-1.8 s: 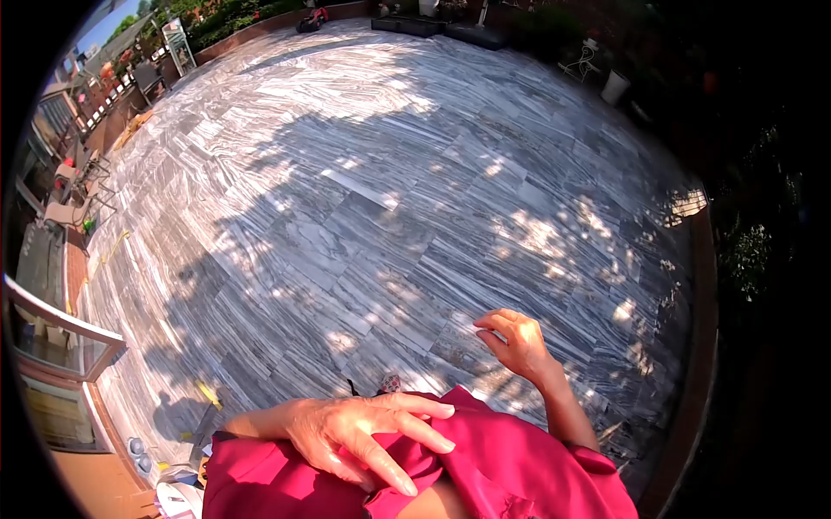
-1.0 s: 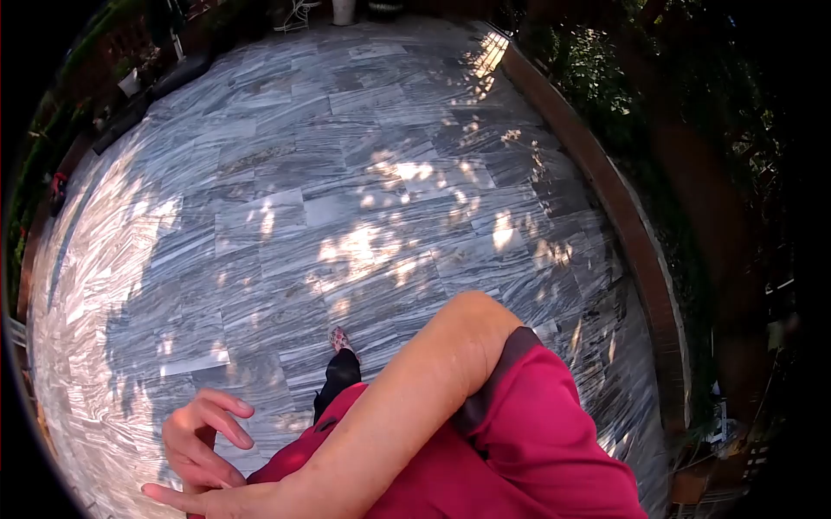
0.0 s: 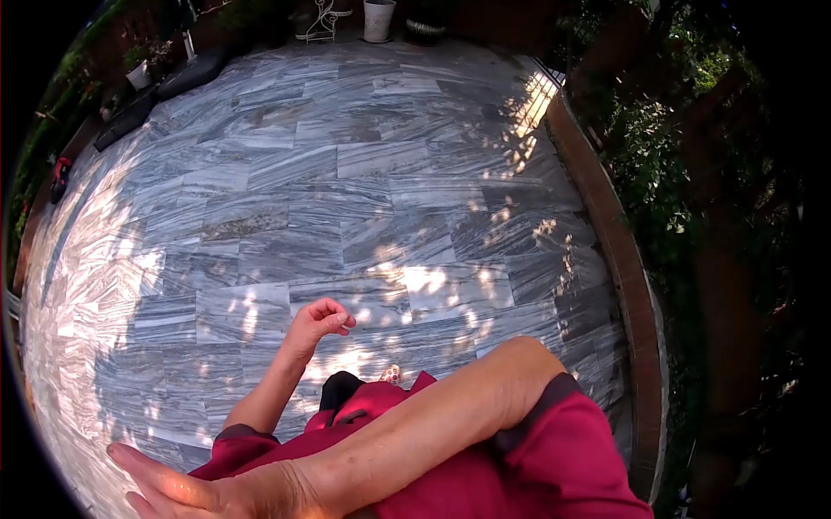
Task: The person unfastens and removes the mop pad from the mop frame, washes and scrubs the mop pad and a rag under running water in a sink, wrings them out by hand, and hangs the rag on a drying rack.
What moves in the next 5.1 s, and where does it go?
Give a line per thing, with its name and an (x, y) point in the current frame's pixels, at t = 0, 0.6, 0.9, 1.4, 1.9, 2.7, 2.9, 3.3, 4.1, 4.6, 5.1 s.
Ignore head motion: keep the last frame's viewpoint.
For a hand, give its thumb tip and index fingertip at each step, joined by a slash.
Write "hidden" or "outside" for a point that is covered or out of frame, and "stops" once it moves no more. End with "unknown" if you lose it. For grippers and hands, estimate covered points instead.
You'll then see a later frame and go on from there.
left hand: (345, 317)/(346, 319) (465, 163)/(464, 167) (523, 138)/(521, 141) (539, 113)/(537, 115) (531, 73)/(530, 76) (510, 40)/(510, 42) (507, 25)/(506, 27) (517, 18)/(516, 20) (517, 11)/(516, 13) (523, 16)/(523, 17) (545, 18)/(545, 19)
right hand: outside/(155, 503) (402, 49)/(395, 37) (522, 39)/(514, 31) (565, 47)/(555, 41) (544, 19)/(539, 13) (550, 24)/(548, 22) (542, 40)/(540, 40) (550, 56)/(548, 57) (548, 47)/(548, 49) (560, 40)/(560, 42) (587, 26)/(586, 28)

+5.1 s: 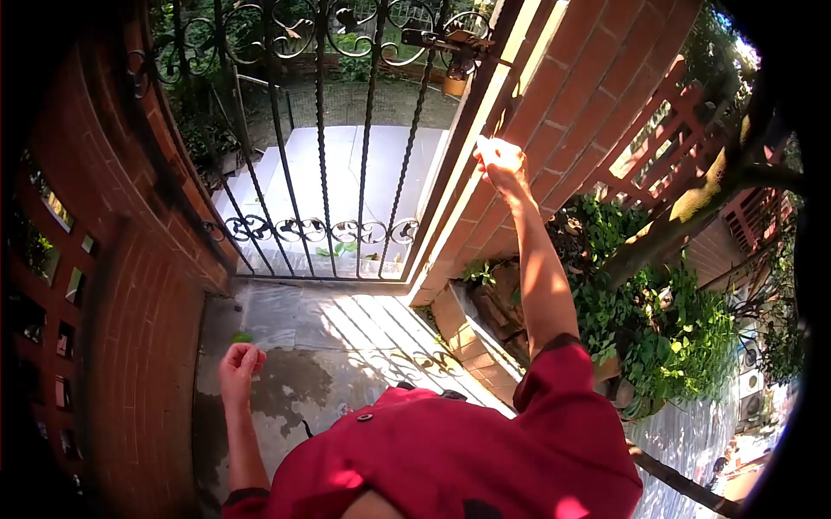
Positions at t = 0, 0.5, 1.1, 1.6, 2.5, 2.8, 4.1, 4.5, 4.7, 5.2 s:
black wrought-iron gate: (325, 110) (325, 110) (353, 81) (302, 64) (352, 134) (357, 151) hidden hidden hidden hidden
left hand: (253, 349)/(256, 352) (291, 227)/(293, 233) (299, 181)/(302, 186) (246, 200)/(248, 203) (411, 115)/(410, 103) (417, 127)/(413, 120) (459, 474)/(455, 473) (584, 462)/(581, 461) (626, 474)/(625, 474) (625, 494)/(622, 494)
right hand: (479, 142)/(478, 159) (432, 59)/(442, 74) (420, 1)/(417, 24) (309, 74)/(318, 94) (496, 343)/(476, 355) (505, 422)/(483, 430) unknown

